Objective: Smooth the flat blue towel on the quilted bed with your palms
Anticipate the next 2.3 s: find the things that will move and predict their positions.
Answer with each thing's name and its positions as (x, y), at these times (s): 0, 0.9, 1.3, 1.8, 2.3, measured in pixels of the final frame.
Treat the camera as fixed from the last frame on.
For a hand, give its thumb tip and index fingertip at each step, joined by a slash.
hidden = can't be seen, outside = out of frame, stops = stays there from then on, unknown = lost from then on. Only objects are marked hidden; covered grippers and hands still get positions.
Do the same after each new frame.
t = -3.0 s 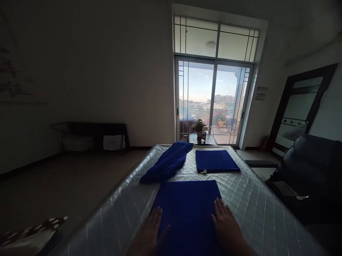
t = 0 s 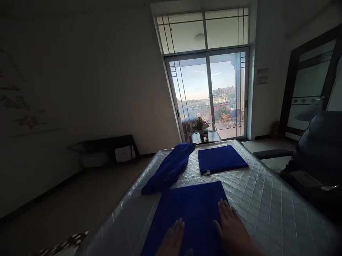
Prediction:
left hand: (186, 250)/(185, 225) (179, 216)/(176, 203) (172, 210)/(168, 200) (169, 209)/(165, 200) (169, 210)/(166, 199)
right hand: (214, 220)/(218, 204) (216, 220)/(219, 204) (215, 220)/(219, 204) (209, 201)/(214, 189) (211, 193)/(215, 182)

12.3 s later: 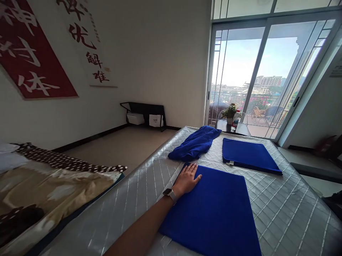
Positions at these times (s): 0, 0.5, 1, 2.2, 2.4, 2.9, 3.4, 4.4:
left hand: (202, 175)/(198, 166) (201, 175)/(198, 166) (201, 176)/(198, 166) (201, 176)/(199, 166) (201, 176)/(198, 166) (199, 175)/(196, 165) (215, 187)/(214, 176) (205, 175)/(202, 167)

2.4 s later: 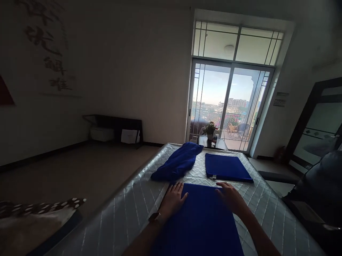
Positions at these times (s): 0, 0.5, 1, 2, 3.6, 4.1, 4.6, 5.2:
left hand: (188, 193)/(184, 184) (186, 193)/(182, 183) (202, 201)/(199, 191) (191, 192)/(187, 184) (193, 190)/(186, 183) (224, 203)/(227, 193) (193, 194)/(193, 186) (183, 192)/(177, 184)
right hand: (216, 188)/(215, 185) (217, 199)/(218, 189) (219, 198)/(222, 189) (219, 199)/(223, 190) (218, 199)/(222, 190) (220, 202)/(220, 190) (220, 199)/(222, 190) (219, 198)/(221, 190)

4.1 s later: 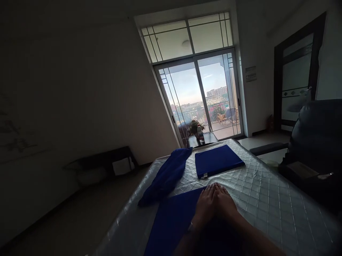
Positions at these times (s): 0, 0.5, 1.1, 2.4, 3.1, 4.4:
left hand: (217, 199)/(219, 187) (183, 204)/(183, 195) (171, 206)/(166, 199) (187, 214)/(185, 200) unknown
right hand: (213, 200)/(211, 187) (211, 197)/(213, 186) (210, 197)/(213, 186) (210, 212)/(215, 197) (212, 213)/(215, 197) (211, 230)/(216, 210)

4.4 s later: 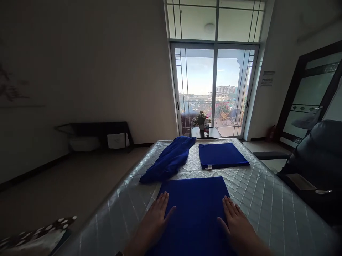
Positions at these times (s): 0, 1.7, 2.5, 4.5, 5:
left hand: (173, 208)/(168, 195) (164, 236)/(161, 213) outside/(203, 232) unknown
right hand: (216, 218)/(221, 201) (222, 217)/(221, 201) (222, 246)/(222, 221) (214, 209)/(220, 195) (221, 209)/(218, 195)

